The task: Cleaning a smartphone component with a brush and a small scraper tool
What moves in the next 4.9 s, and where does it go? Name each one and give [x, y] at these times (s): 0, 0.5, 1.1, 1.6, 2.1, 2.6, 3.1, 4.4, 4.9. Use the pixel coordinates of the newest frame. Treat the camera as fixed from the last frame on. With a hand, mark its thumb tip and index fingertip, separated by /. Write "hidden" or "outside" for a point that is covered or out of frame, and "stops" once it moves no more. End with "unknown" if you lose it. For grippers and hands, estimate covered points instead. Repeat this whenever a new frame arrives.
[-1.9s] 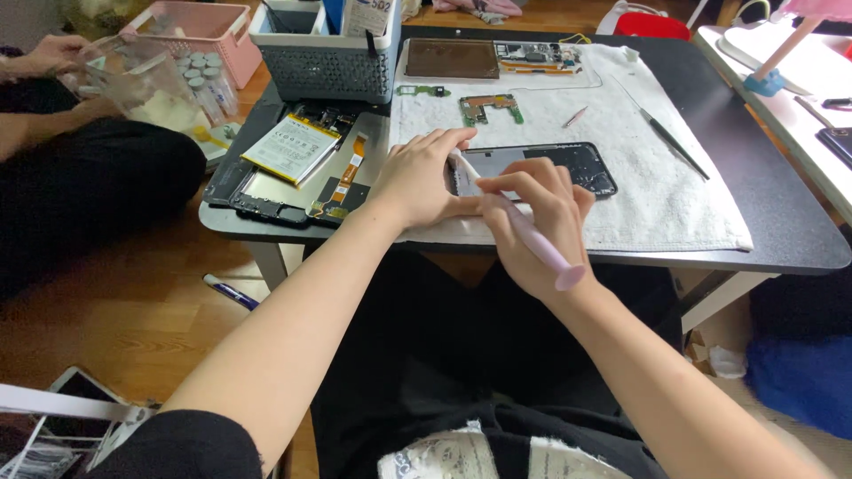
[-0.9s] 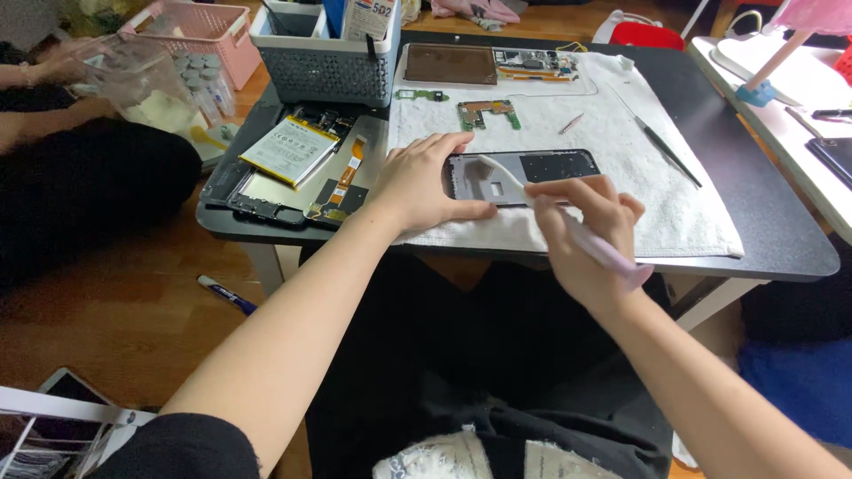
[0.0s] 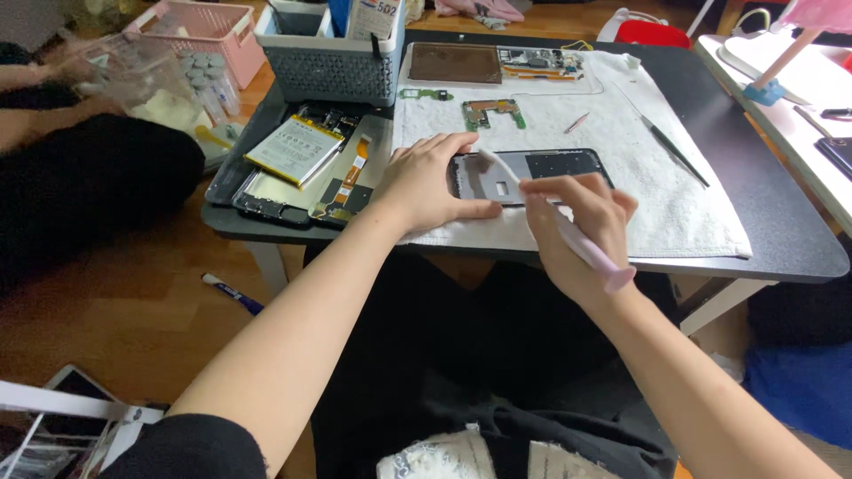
pink and white toothbrush: [552, 213] [558, 232] [614, 246] [617, 262] [616, 252] [586, 250] [601, 189] [590, 182] [592, 181]
left hand: [502, 214]/[476, 136] [500, 209]/[479, 137] [501, 208]/[478, 139] [502, 207]/[479, 140] [501, 212]/[478, 146] [503, 207]/[481, 145] [505, 196]/[487, 153] [478, 180]/[472, 162] [471, 179]/[471, 161]
right hand: [536, 203]/[527, 192] [540, 222]/[526, 217] [595, 232]/[583, 222] [598, 244]/[581, 235] [601, 234]/[580, 225] [569, 226]/[546, 222] [649, 142]/[570, 172] [584, 152]/[565, 161] [587, 153]/[565, 161]

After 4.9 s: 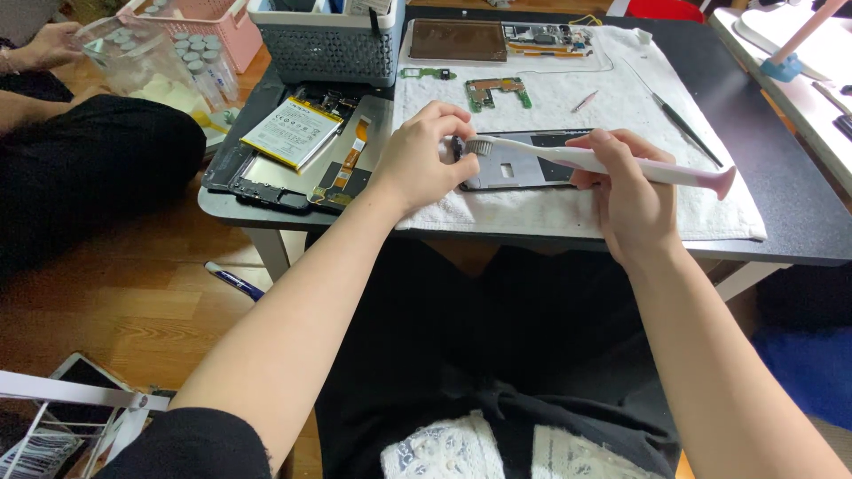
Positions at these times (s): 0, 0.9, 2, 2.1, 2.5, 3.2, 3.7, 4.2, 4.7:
left hand: [473, 163]/[473, 144] [479, 160]/[474, 149] [486, 155]/[478, 144] [484, 154]/[477, 144] [493, 160]/[477, 147] [497, 157]/[477, 157] [496, 152]/[479, 156] [495, 155]/[476, 154] [496, 165]/[473, 154]
right hand: [593, 132]/[570, 142] [605, 130]/[577, 143] stops

